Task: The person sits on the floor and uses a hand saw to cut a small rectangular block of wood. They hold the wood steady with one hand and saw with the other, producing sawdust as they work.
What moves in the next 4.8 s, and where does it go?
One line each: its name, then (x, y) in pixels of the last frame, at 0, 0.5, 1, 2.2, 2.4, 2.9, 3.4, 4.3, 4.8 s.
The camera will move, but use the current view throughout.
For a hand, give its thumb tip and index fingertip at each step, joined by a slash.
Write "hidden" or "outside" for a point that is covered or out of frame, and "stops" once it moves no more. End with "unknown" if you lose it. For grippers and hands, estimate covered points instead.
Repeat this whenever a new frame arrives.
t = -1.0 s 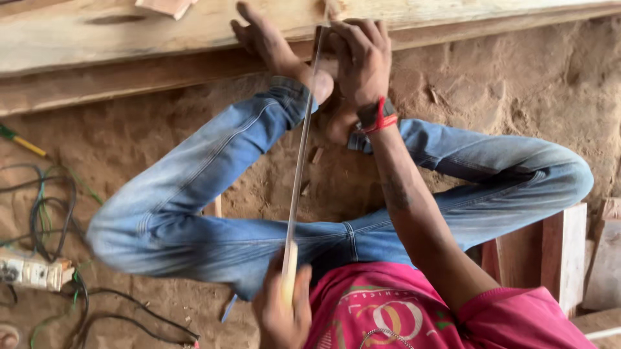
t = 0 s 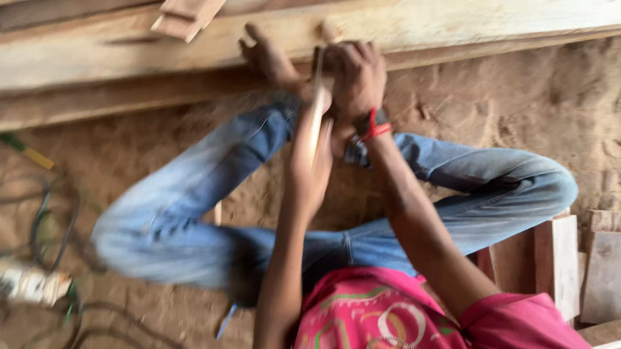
hand saw with pale yellow handle: (317, 82) (322, 54) (313, 118) (315, 151) (326, 51) (323, 79) (315, 148) (318, 86) (324, 50)
left hand: (327, 133)/(318, 110) (330, 98)/(319, 70) (318, 179)/(309, 160) (318, 220)/(315, 211) (334, 87)/(324, 57) (328, 141)/(320, 121) (319, 223)/(314, 213) (326, 140)/(323, 123) (326, 104)/(320, 80)

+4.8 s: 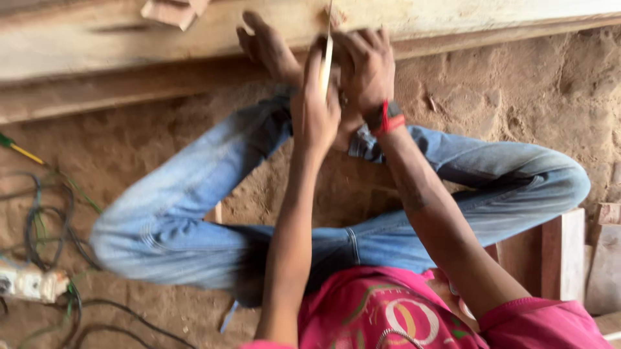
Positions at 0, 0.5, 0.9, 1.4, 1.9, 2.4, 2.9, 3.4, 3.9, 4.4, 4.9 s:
hand saw with pale yellow handle: (329, 39) (324, 78) (318, 176) (318, 112) (331, 41) (329, 46) (321, 117) (318, 160) (323, 126) (330, 50) (326, 134)
left hand: (332, 97)/(324, 71) (326, 161)/(322, 149) (320, 270)/(307, 256) (329, 193)/(322, 177) (336, 101)/(326, 71) (332, 123)/(326, 104) (324, 205)/(316, 194) (321, 247)/(309, 229) (327, 211)/(318, 194) (335, 131)/(328, 113) (322, 235)/(307, 232)
right hand: (336, 46)/(333, 36) (340, 43)/(337, 32) (340, 41)/(340, 31) (339, 43)/(339, 31) (341, 38)/(339, 27) (340, 40)/(339, 29) (340, 44)/(337, 28) (338, 45)/(338, 31) (342, 45)/(338, 29) (345, 38)/(342, 26) (345, 38)/(344, 22)

